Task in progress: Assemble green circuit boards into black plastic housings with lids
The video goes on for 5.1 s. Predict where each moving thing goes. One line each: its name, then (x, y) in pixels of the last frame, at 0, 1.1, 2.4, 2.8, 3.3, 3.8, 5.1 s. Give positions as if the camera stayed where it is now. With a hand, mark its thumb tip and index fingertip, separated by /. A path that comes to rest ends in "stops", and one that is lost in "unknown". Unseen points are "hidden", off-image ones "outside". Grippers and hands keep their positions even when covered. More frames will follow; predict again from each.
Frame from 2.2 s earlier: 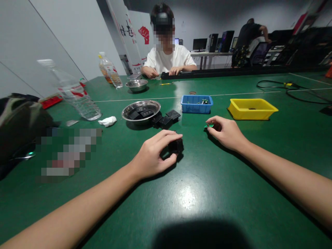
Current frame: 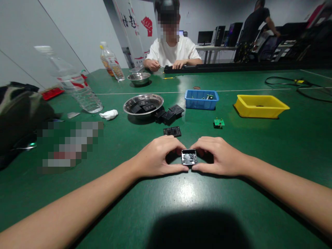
left hand: (188, 170)/(186, 155) (188, 169)/(185, 155) (187, 164)/(187, 151) (186, 163)/(187, 151) (184, 160)/(187, 147) (186, 161)/(188, 148) (188, 164)/(186, 152)
right hand: (192, 168)/(191, 157) (193, 169)/(189, 155) (193, 168)/(191, 152) (193, 167)/(191, 151) (194, 162)/(191, 148) (192, 166)/(189, 149) (193, 166)/(190, 150)

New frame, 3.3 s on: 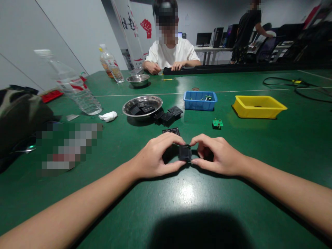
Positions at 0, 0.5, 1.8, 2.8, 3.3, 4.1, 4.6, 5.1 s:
black plastic housing: (185, 154) (185, 155) (188, 156) (187, 159) (189, 160) (190, 160) (185, 155) (180, 144)
left hand: (183, 161)/(186, 148) (185, 162)/(187, 149) (187, 165)/(185, 153) (186, 163)/(185, 153) (184, 161)/(186, 154) (189, 167)/(190, 156) (181, 162)/(185, 149) (180, 150)/(182, 140)
right hand: (193, 163)/(190, 149) (191, 167)/(188, 150) (192, 167)/(189, 151) (194, 167)/(189, 152) (193, 162)/(189, 154) (197, 159)/(188, 157) (195, 157)/(193, 161) (192, 159)/(193, 161)

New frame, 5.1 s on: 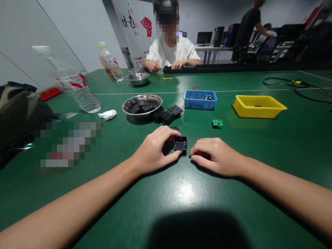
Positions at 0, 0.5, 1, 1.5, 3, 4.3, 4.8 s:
small green circuit board: (217, 122) (217, 122) (216, 124) (214, 122) (208, 124) (208, 124) (207, 129)
left hand: (180, 149)/(181, 138) (182, 153)/(183, 142) (172, 137)/(173, 132) (169, 137)/(171, 133) (180, 154)/(184, 142) stops
right hand: (192, 158)/(192, 160) (191, 158)/(193, 160) (213, 128)/(209, 126) (214, 122)/(213, 118) (211, 119)/(210, 126) (210, 120)/(210, 125) (208, 127)/(210, 125)

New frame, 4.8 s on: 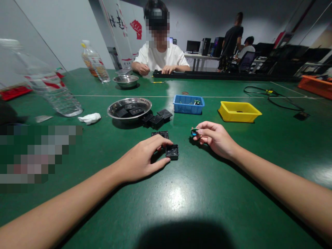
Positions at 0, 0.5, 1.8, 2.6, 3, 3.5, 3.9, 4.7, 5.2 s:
small green circuit board: (195, 133) (195, 132) (192, 134) (192, 135) (192, 136) (192, 136) (194, 135) (189, 144) (189, 146)
right hand: (196, 132)/(198, 130) (195, 141)/(197, 134) (193, 143)/(196, 137) (193, 143)/(196, 137) (193, 143)/(196, 137) (193, 143)/(196, 137) (194, 141)/(196, 134) (188, 140)/(191, 144) (190, 140)/(190, 145)

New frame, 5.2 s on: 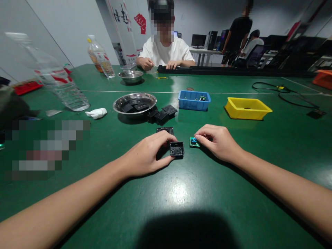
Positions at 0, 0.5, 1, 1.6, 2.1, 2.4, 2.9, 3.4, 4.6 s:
black plastic housing: (177, 149) (178, 148) (179, 156) (180, 156) (181, 155) (183, 156) (187, 147) (185, 152) (185, 152)
small green circuit board: (195, 142) (192, 138) (185, 153) (183, 154) (182, 154) (183, 155) (186, 144) (185, 149) (185, 149)
flat black plastic lid: (165, 130) (165, 130) (165, 130) (165, 130) (165, 130) (165, 130) (165, 132) (167, 135) (170, 140)
left hand: (173, 155)/(177, 145) (175, 155)/(178, 145) (181, 163)/(184, 153) (180, 162)/(186, 151) (179, 161)/(186, 149) (180, 161)/(186, 150) (165, 136)/(165, 127) (167, 140)/(166, 131) (171, 147)/(168, 143)
right hand: (195, 136)/(195, 141) (196, 138)/(193, 139) (191, 151)/(184, 152) (188, 154)/(182, 153) (187, 161)/(184, 157) (186, 166)/(183, 157) (189, 153)/(185, 145) (188, 159)/(182, 149) (187, 155)/(183, 143)

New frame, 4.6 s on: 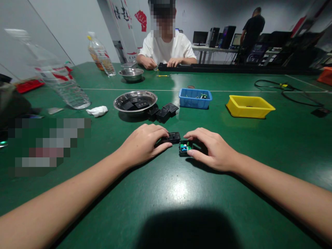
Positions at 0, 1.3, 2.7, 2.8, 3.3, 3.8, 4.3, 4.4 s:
flat black plastic lid: (171, 138) (182, 142) (180, 142) (180, 143) (182, 142) (184, 139) (198, 118) (198, 118)
left hand: (172, 145)/(168, 141) (182, 144)/(182, 138) (184, 147)/(186, 149) (184, 147)/(186, 146) (182, 147)/(181, 138) (181, 145)/(180, 132) (181, 156)/(187, 149) (180, 154)/(186, 149)
right hand: (188, 153)/(183, 141) (186, 153)/(187, 137) (190, 152)/(193, 137) (189, 152)/(192, 137) (190, 151)/(189, 135) (190, 151)/(185, 146) (200, 123)/(201, 120) (200, 124)/(201, 121)

